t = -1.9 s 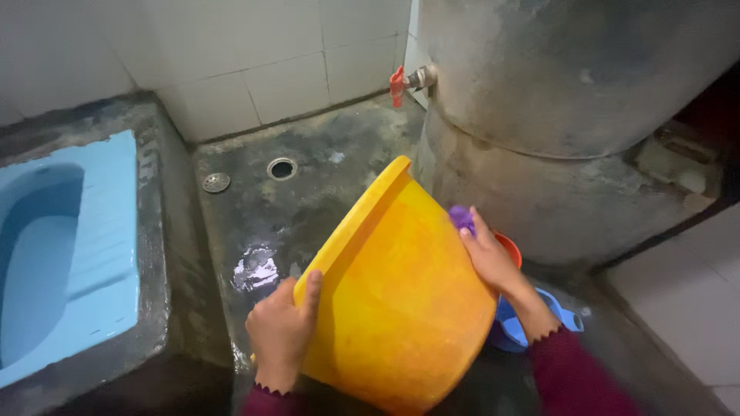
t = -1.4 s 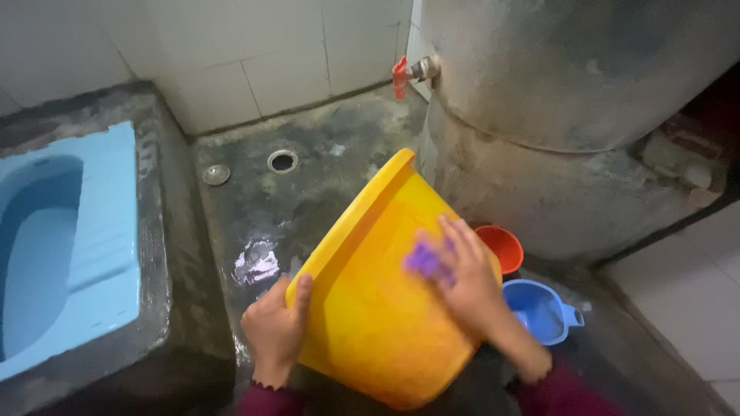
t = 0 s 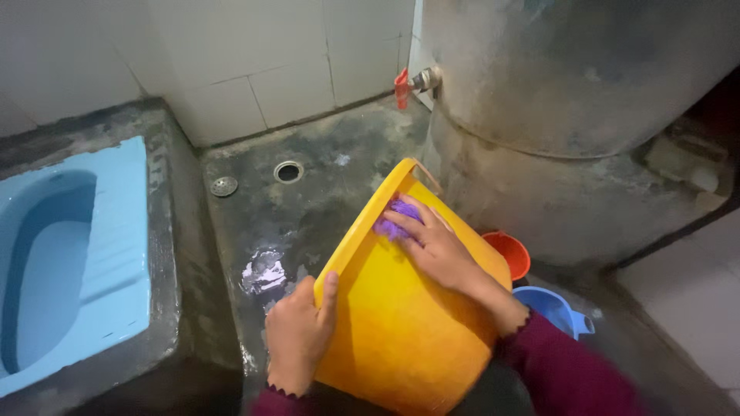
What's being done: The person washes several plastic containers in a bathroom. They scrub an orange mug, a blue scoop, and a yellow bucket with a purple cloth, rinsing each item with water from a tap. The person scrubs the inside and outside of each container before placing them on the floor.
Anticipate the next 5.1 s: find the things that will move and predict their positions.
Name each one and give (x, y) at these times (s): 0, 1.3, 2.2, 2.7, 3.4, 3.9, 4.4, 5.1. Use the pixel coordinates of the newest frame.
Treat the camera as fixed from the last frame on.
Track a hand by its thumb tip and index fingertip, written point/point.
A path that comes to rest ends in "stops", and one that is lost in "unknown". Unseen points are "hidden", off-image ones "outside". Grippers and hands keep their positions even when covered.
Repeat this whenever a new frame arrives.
purple cloth: (399, 221) (381, 288) (474, 240) (496, 244) (418, 330) (378, 340) (361, 298) (391, 348)
left hand: (333, 275)/(315, 299) (328, 283)/(312, 303) (319, 292)/(306, 310) (296, 311)/(288, 314) (340, 256)/(316, 279) (330, 271)/(309, 293) (336, 275)/(314, 296) (331, 280)/(312, 300)
right hand: (392, 246)/(379, 226) (404, 284)/(391, 248) (468, 257)/(463, 242) (489, 261)/(484, 251) (444, 341)/(420, 312) (405, 340)/(375, 314) (381, 311)/(370, 284) (416, 346)/(392, 320)

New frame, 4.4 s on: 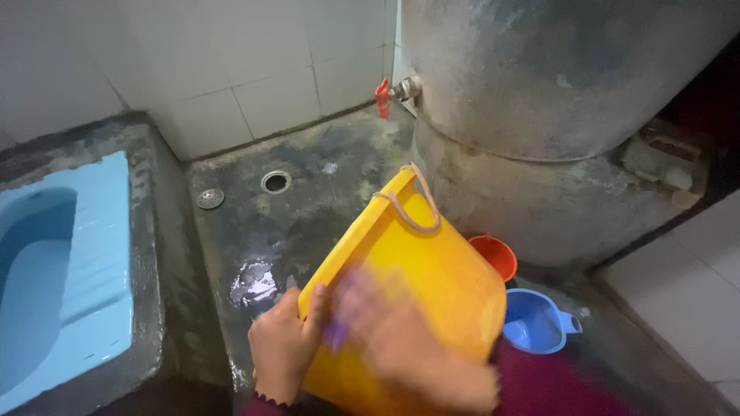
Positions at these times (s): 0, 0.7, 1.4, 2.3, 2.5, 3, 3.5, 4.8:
purple cloth: (347, 312) (379, 360) (401, 269) (408, 372) (425, 277) (368, 305) (363, 309) (472, 235)
left hand: (321, 290)/(301, 312) (316, 295)/(300, 316) (313, 301)/(299, 319) (329, 270)/(302, 269) (346, 286)/(320, 297) (323, 300)/(310, 313) (308, 315)/(295, 328) (321, 289)/(310, 308)
right hand: (367, 323)/(355, 298) (404, 357)/(378, 332) (411, 290)/(392, 263) (422, 380)/(399, 350) (429, 306)/(422, 273) (384, 322)/(361, 294) (388, 322)/(366, 301) (460, 248)/(454, 239)

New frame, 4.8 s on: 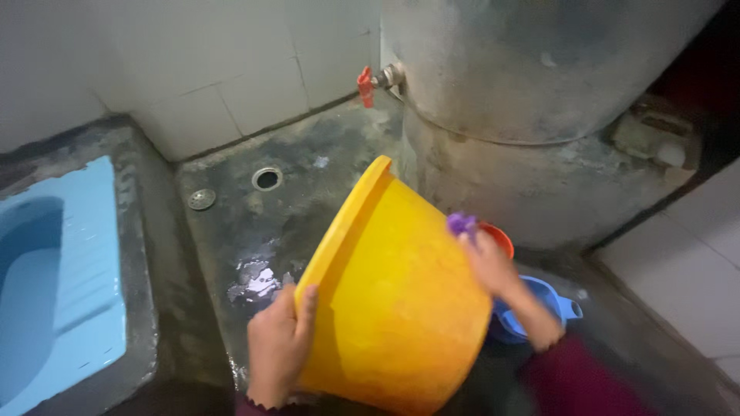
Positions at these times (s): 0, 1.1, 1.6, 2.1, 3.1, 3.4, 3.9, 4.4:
yellow plastic bucket: (390, 295) (398, 286) (396, 285) (381, 302) (378, 294) (376, 302) (373, 304) (372, 309)
purple cloth: (462, 226) (378, 256) (353, 299) (348, 371) (467, 265) (395, 308) (347, 341) (386, 316)
left hand: (311, 286)/(302, 306) (320, 302)/(312, 322) (315, 304)/(310, 321) (317, 296)/(295, 309) (269, 282)/(275, 286) (306, 253)/(286, 285) (300, 260)/(283, 292) (295, 262)/(279, 297)
right hand: (451, 241)/(446, 231) (388, 273)/(368, 249) (375, 303)/(358, 279) (382, 368)/(348, 344) (457, 284)/(455, 254) (403, 329)/(389, 297) (355, 350)/(336, 325) (396, 334)/(386, 292)

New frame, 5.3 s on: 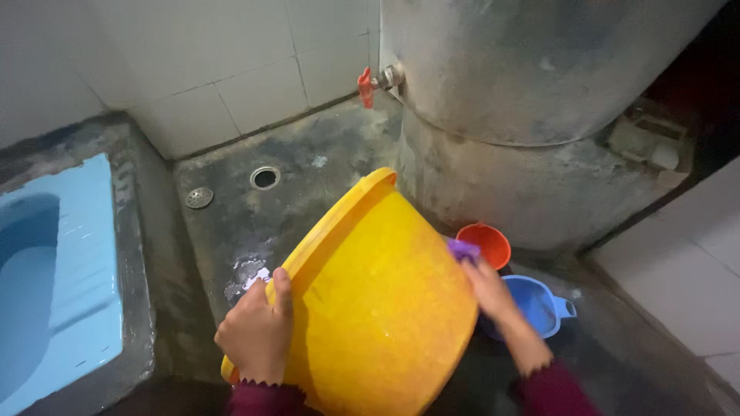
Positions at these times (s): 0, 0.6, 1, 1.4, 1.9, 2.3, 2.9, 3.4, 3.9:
yellow plastic bucket: (364, 303) (364, 298) (364, 297) (364, 299) (361, 299) (367, 297) (349, 323) (353, 307) (351, 315)
purple cloth: (464, 251) (460, 244) (388, 289) (378, 281) (432, 230) (436, 214) (365, 237) (346, 252) (308, 346)
left hand: (280, 272)/(269, 300) (275, 274)/(266, 300) (274, 277)/(266, 299) (271, 283)/(266, 310) (269, 286)/(266, 315) (270, 284)/(266, 308) (309, 257)/(287, 283) (287, 263)/(276, 292) (298, 254)/(283, 283)
right hand: (457, 260)/(449, 247) (464, 255)/(463, 231) (399, 294)/(385, 275) (391, 305)/(382, 270) (418, 256)/(415, 236) (424, 230)/(423, 216) (364, 261)/(373, 225) (358, 259)/(347, 234) (326, 333)/(312, 304)

